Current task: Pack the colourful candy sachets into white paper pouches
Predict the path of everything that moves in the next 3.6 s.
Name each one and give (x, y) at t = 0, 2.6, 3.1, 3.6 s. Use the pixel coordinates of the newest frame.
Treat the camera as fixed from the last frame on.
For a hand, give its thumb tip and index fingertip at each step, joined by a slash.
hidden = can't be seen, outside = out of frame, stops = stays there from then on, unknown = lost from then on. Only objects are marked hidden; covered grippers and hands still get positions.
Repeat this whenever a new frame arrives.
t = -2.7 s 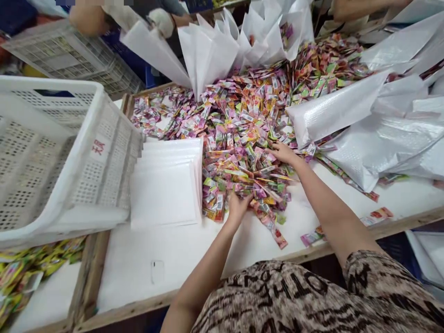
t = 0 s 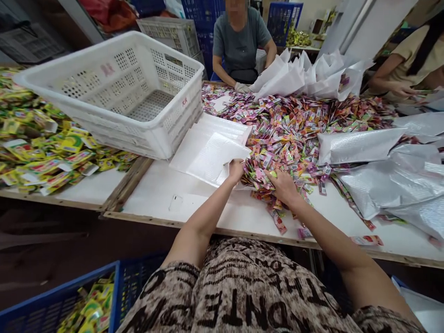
white paper pouch: hidden (253, 146) (241, 162) (239, 150)
handful of colourful candy sachets: (261, 176) hidden (267, 150) (256, 141)

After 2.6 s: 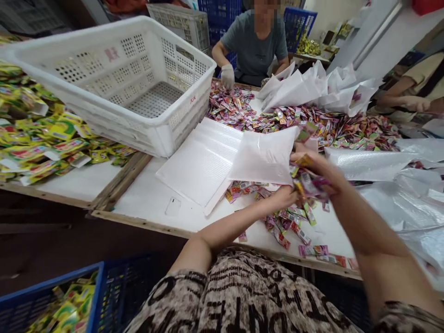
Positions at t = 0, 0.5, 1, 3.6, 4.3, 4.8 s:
white paper pouch: (265, 157) (255, 174) (259, 163) (251, 176) hidden hidden
handful of colourful candy sachets: hidden (283, 166) (270, 153) hidden hidden hidden
left hand: (299, 194)/(302, 200) (299, 182)/(309, 177) (283, 160)/(296, 165) (238, 174)/(234, 175) (239, 230)/(244, 205) (264, 190)/(271, 178)

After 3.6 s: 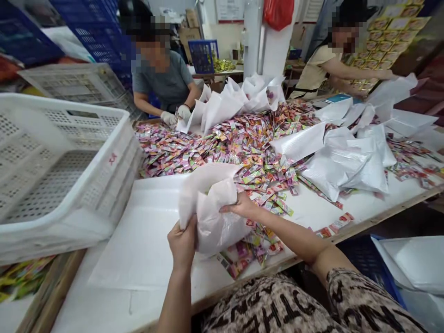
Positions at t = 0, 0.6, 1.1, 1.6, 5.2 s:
white paper pouch: (137, 246) (137, 246) (137, 246) (151, 240) (219, 201)
left hand: (195, 217)/(195, 217) (232, 266)/(225, 237) (235, 211)/(236, 196) (185, 241)/(169, 236) (196, 195)/(183, 182)
right hand: (219, 212)/(223, 209) (287, 182)/(296, 168) (248, 206)/(246, 180) (246, 177)/(248, 169) unknown

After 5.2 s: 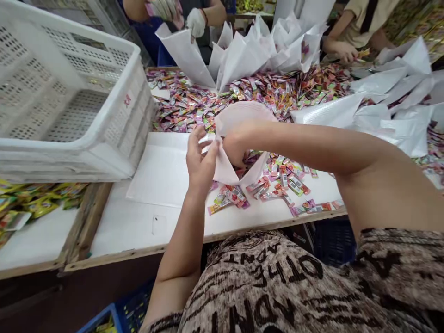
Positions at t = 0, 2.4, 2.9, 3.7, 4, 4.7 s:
white paper pouch: (241, 148) (230, 173) (227, 173) (243, 170) (238, 163) (242, 145)
handful of colourful candy sachets: hidden (259, 112) (229, 149) (241, 163) (228, 159) hidden
left hand: (218, 140)/(204, 126) (241, 154)/(233, 119) (235, 165)/(224, 129) (237, 170)/(231, 132) (224, 161)/(215, 133) (222, 135)/(217, 123)

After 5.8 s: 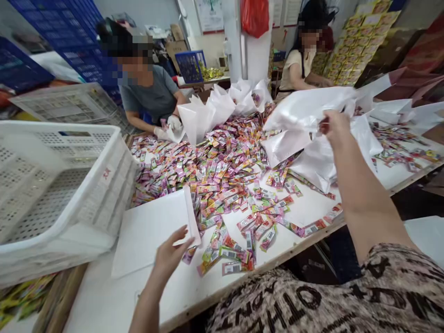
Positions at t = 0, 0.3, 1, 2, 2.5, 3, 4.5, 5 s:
white paper pouch: (153, 231) (153, 231) (156, 230) (135, 226) (185, 217) (168, 228) (187, 164) (187, 171)
handful of colourful candy sachets: hidden hidden hidden (244, 194) (232, 154) (211, 203) (221, 200) (219, 198)
left hand: (196, 237)/(190, 226) (236, 256)/(226, 233) (180, 228)/(169, 227) (149, 243)/(145, 232) (223, 212)/(209, 211) (196, 205)/(198, 208) (202, 202)/(206, 200) (207, 208)/(209, 205)
right hand: (319, 116)/(319, 117) (277, 203)/(277, 181) (223, 178)/(208, 163) (241, 190)/(231, 179) (234, 174)/(239, 168) (232, 203)/(217, 200) (212, 194)/(214, 189) (212, 181)/(211, 179)

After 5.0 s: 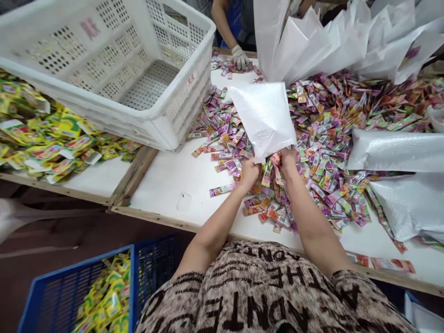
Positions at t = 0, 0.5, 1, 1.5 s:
white paper pouch: (264, 118) (246, 130) (249, 140) (197, 106)
handful of colourful candy sachets: (272, 165) (262, 156) (257, 138) (193, 82)
left hand: (257, 166)/(260, 165) (258, 168)/(258, 167) (261, 151)/(260, 152) (172, 102)/(201, 108)
right hand: (278, 145)/(276, 140) (261, 150)/(263, 142) (257, 135)/(259, 125) (274, 228)/(266, 200)

